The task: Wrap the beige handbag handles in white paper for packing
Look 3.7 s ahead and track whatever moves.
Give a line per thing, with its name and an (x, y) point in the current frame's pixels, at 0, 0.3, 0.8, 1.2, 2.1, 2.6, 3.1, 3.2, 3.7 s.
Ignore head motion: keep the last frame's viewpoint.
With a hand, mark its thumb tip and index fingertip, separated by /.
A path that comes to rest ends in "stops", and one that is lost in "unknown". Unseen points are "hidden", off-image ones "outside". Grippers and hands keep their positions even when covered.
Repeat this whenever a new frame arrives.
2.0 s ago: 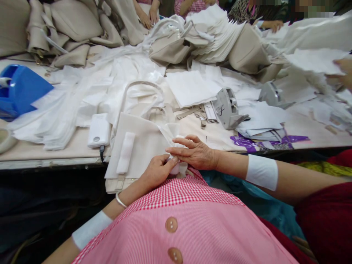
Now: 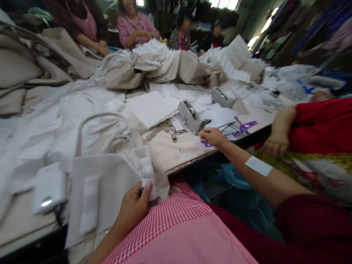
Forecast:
beige handbag with white wrapping: (110, 191) (116, 187) (112, 189) (112, 188) (110, 191) (107, 192) (128, 186) (126, 188) (129, 182)
left hand: (151, 184)/(152, 190) (151, 184)/(153, 190) (151, 185)/(152, 192) (150, 186)/(152, 191) (149, 191)/(152, 199) (149, 188)/(153, 191) (111, 198)/(116, 186) (72, 195)/(80, 187) (68, 183)/(68, 185)
right hand: (198, 134)/(198, 137) (163, 177)/(164, 180) (150, 182)/(157, 185) (153, 182)/(156, 184) (150, 186)/(150, 185) (148, 180)/(144, 179) (145, 171)/(146, 160) (151, 164)/(151, 154) (150, 159)/(151, 145)

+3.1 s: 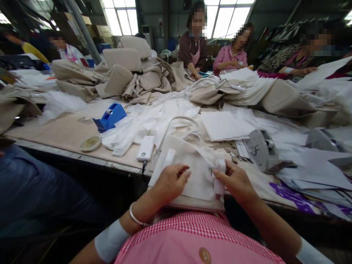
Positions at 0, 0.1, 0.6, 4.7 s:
beige handbag with white wrapping: (193, 175) (193, 174) (193, 173) (193, 167)
left hand: (188, 173)/(190, 168) (169, 157)/(170, 155) (160, 149)/(157, 151) unknown
right hand: (213, 171)/(212, 164) (217, 169)/(218, 162) (218, 164)/(220, 154) (201, 155)/(200, 156)

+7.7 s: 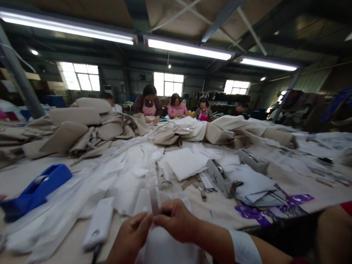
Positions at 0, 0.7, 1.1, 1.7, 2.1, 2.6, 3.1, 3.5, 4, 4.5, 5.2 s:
beige handbag with white wrapping: (168, 242) (167, 246) (168, 246) (173, 240) (173, 237) (164, 234) (163, 244) (166, 245) (166, 249) (164, 242) (168, 239)
left hand: (156, 214)/(155, 229) (159, 223)/(159, 231) unknown
right hand: (155, 221)/(160, 226) (157, 220)/(164, 226) (158, 231)/(159, 229) (159, 223)/(164, 227) (162, 197)/(149, 197) (161, 187)/(157, 184) (153, 215)/(161, 218) (157, 212)/(163, 217) (156, 214)/(158, 220) (158, 212)/(162, 220) (158, 232)/(158, 240)

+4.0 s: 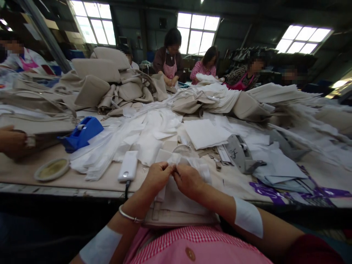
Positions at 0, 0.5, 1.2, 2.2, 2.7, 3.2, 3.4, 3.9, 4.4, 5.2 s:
beige handbag with white wrapping: (181, 198) (180, 193) (184, 192) (188, 188) (188, 183) (188, 178) (187, 188) (189, 194) (191, 191) (189, 188)
left hand: (175, 164)/(172, 175) (165, 173)/(159, 179) (173, 173)/(173, 174) (172, 178)/(171, 184) unknown
right hand: (174, 172)/(175, 176) (176, 171)/(179, 177) (175, 185)/(174, 190) (169, 181)/(169, 185) unknown

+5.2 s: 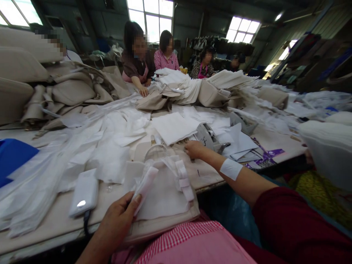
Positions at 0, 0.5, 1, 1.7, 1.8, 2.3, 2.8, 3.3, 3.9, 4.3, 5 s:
beige handbag with white wrapping: (161, 198) (162, 198) (162, 198) (159, 196) (159, 195) (156, 201) (157, 202) (154, 207) (148, 211) stops
flat metal strip tool: hidden hidden hidden (178, 139) (173, 146) (152, 186) (148, 185) (135, 187) (127, 196) (147, 205) (145, 200)
left hand: (141, 195)/(143, 196) (142, 195)/(144, 197) (141, 195)/(144, 195) (137, 193)/(138, 204) (134, 193)/(136, 205) (130, 193)/(132, 200) (131, 193)/(132, 203) (136, 195)/(141, 200) (134, 197)/(135, 210) stops

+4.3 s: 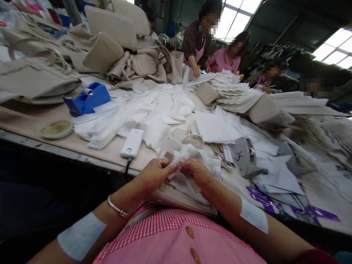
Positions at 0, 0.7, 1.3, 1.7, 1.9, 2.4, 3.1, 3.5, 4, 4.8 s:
left hand: (179, 165)/(174, 175) (179, 166)/(175, 175) (181, 171)/(174, 178) (182, 170)/(181, 174) (182, 171)/(178, 178) (182, 175)/(172, 181) (182, 175)/(174, 183) (182, 175)/(175, 182) (182, 176)/(177, 180) (182, 177)/(180, 179)
right hand: (180, 162)/(177, 165) (187, 182)/(185, 160) (175, 166)/(173, 170) (176, 161)/(173, 162) (177, 163)/(173, 160) (178, 165)/(180, 170) (178, 163)/(176, 165) (179, 173)/(181, 174) (180, 168)/(179, 171) (180, 175)/(182, 175)

